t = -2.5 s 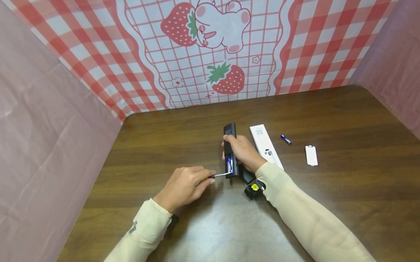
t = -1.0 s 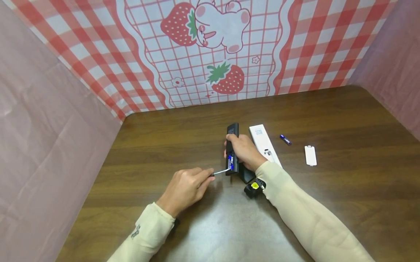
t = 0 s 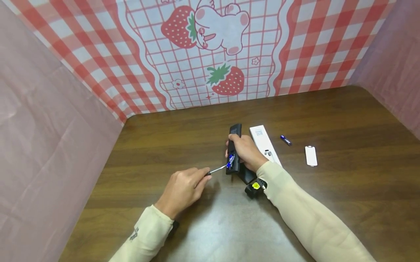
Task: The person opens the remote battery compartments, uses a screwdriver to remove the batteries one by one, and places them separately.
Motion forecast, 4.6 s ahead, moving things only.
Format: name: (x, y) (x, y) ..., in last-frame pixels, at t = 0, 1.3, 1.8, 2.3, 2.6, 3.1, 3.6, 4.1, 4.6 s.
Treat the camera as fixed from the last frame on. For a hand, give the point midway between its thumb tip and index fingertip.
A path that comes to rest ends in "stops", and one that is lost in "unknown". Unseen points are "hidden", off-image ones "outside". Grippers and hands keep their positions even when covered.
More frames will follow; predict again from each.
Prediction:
yellow-handled screwdriver: (209, 173) (203, 167) (203, 170) (205, 172) (204, 172) (203, 173) (203, 172) (201, 168) (201, 160)
blue and white battery: (231, 161) (225, 158) (226, 159) (155, 177) stops
left hand: (214, 174) (209, 168) (209, 170) (212, 172) (211, 173) (211, 172) (210, 172) (209, 168) (208, 159)

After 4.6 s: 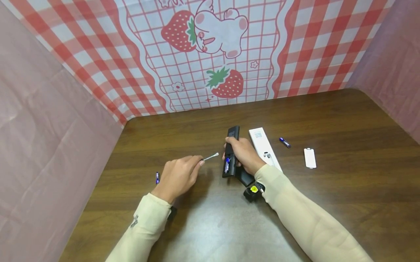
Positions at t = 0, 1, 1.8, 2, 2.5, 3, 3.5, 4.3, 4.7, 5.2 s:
yellow-handled screwdriver: (201, 162) (208, 160) (208, 160) (209, 159) (210, 160) (210, 160) (211, 159) (208, 166) (207, 167) (211, 164)
left hand: (207, 161) (215, 159) (215, 159) (216, 159) (217, 159) (217, 159) (218, 159) (216, 166) (215, 167) (219, 165)

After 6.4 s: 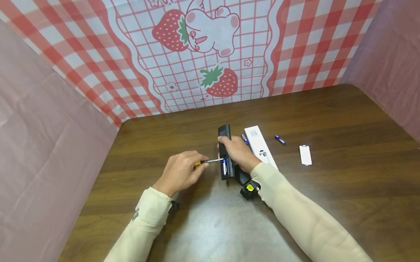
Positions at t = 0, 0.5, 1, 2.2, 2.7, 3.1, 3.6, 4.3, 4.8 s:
black remote control: (226, 151) (225, 152) (225, 154) (222, 158) (222, 158) (222, 159) (223, 158) stops
right hand: (222, 142) (222, 142) (221, 143) (218, 148) (217, 149) (217, 149) (218, 149) (220, 147) (222, 148)

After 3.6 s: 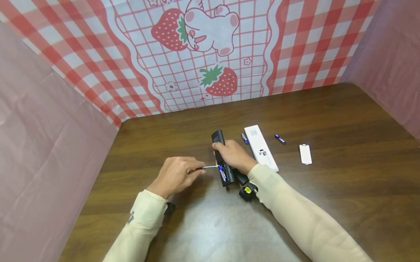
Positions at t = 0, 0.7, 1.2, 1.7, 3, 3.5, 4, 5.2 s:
yellow-handled screwdriver: (199, 168) (199, 167) (199, 167) (197, 167) (196, 169) (195, 168) (191, 169) (186, 163)
blue and white battery: (222, 173) (222, 171) (220, 170) (215, 167) (214, 168) hidden hidden hidden
left hand: (210, 168) (208, 167) (208, 167) (207, 168) (205, 169) (204, 169) (200, 169) (196, 163)

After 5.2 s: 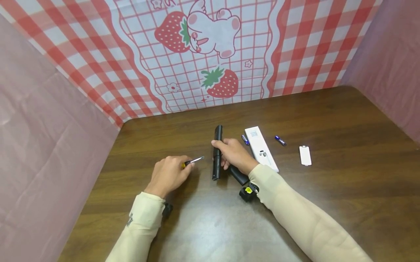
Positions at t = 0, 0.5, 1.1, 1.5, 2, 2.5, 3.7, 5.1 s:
yellow-handled screwdriver: (187, 163) (184, 164) (170, 162) (162, 159) (161, 157) (163, 157) (168, 162) (167, 163)
left hand: (197, 163) (194, 163) (180, 161) (171, 157) (169, 155) (171, 154) (178, 156) (171, 154)

